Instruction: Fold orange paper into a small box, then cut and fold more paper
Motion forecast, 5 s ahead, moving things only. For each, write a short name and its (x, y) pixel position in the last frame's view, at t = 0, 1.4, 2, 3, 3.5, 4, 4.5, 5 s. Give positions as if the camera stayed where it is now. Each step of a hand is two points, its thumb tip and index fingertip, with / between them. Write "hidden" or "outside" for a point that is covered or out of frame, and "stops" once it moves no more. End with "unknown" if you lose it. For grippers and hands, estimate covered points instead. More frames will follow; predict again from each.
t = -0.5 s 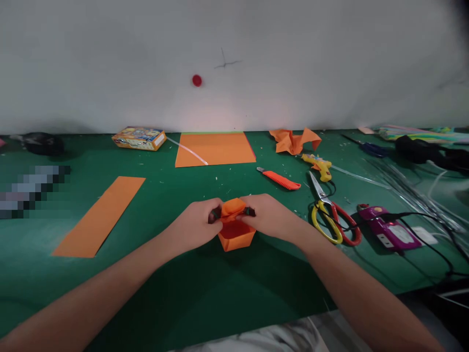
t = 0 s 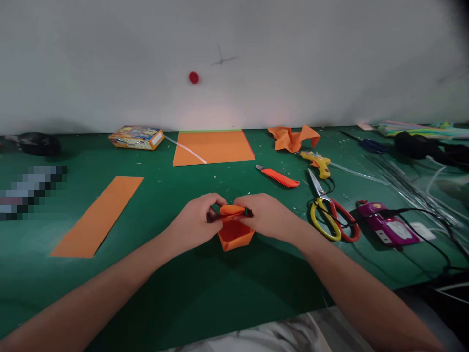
small orange paper box: (235, 229) (235, 234) (237, 239) (238, 243) (235, 248) (229, 251) stops
left hand: (221, 223)/(225, 213) (223, 219)/(229, 224) (218, 229)/(225, 222) (220, 228)/(217, 239) (218, 234)/(215, 241) (209, 238)/(205, 249) (215, 235)/(202, 249) (220, 233)/(202, 244)
right hand: (242, 216)/(242, 219) (244, 217)/(232, 224) (244, 225)/(235, 223) (249, 225)/(245, 230) (243, 225)/(246, 232) (234, 229)/(239, 234) (233, 227)/(237, 233) (233, 229)/(239, 237)

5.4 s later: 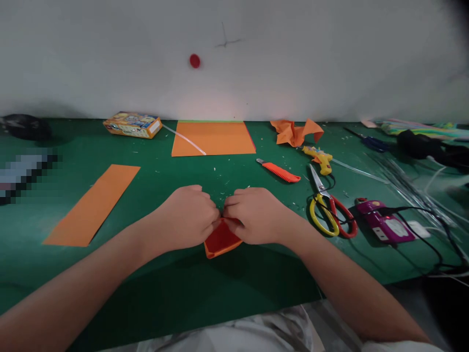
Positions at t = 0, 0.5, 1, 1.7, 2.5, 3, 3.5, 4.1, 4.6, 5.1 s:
small orange paper box: (222, 238) (224, 220) (219, 220) (207, 230) (203, 226) (201, 223) (200, 225) (199, 221) (198, 221) (195, 219)
left hand: (214, 219)/(201, 231) (213, 211)/(195, 223) (206, 218)/(196, 224) (204, 225)/(191, 229) (197, 213)/(190, 222) (192, 208)/(187, 218) (198, 210)/(196, 210) (191, 211)/(196, 208) (189, 207)/(194, 207) (186, 208)/(188, 211)
right hand: (230, 219)/(235, 226) (230, 224)/(220, 195) (231, 227)/(214, 201) (222, 233)/(216, 231) (218, 231)/(214, 230) (215, 230)/(211, 229) (214, 227)/(209, 228) (217, 222)/(208, 224) (215, 224)/(204, 221) (216, 225)/(203, 219)

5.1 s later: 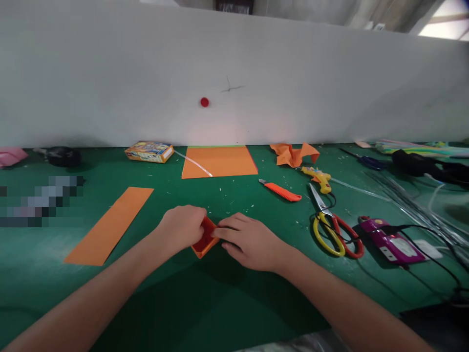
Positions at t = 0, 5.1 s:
small orange paper box: (205, 238) (150, 177)
right hand: (225, 244)/(213, 237) (225, 164)/(225, 167)

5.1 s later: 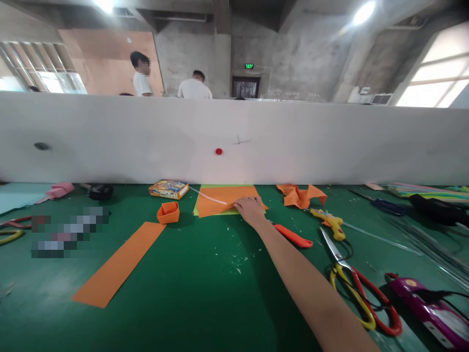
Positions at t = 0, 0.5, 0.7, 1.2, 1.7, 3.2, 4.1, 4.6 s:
wide orange paper sheet: (229, 200) (237, 195) (220, 217) (222, 266) (218, 270) (222, 269) (221, 265) (225, 257)
right hand: (237, 202)/(236, 205) (249, 190)/(249, 194) (242, 225)/(240, 225) (250, 284)/(241, 272) (262, 286)/(245, 273) (257, 292)/(254, 294) (261, 273)/(278, 287) (265, 282)/(286, 293)

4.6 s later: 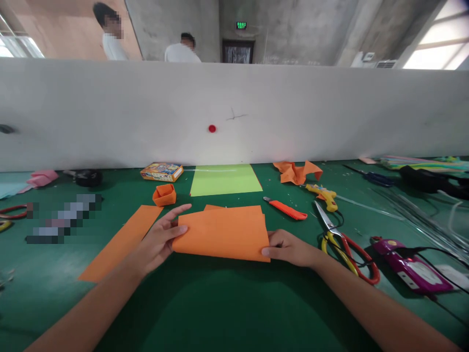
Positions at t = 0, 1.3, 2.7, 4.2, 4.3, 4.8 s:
wide orange paper sheet: (223, 233) (233, 241) stops
right hand: (262, 251)/(281, 259) (260, 230)/(259, 235) (252, 261)/(241, 242) stops

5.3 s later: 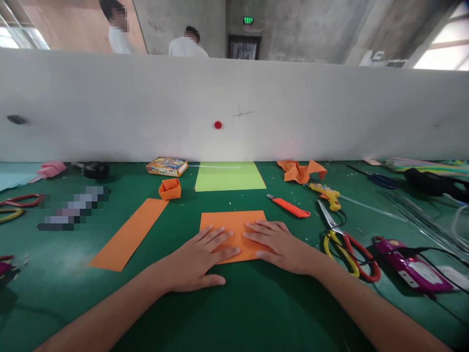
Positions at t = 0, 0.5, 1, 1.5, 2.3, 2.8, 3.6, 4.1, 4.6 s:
left hand: (224, 284)/(240, 251) (225, 295)/(238, 240) (225, 298)/(236, 241) unknown
right hand: (255, 254)/(243, 236) (255, 254)/(244, 236) (239, 284)/(226, 260) (237, 286)/(223, 263) (246, 281)/(230, 261) (258, 264)/(249, 265) (271, 253)/(275, 265) (261, 274)/(253, 266) (245, 287)/(230, 265)

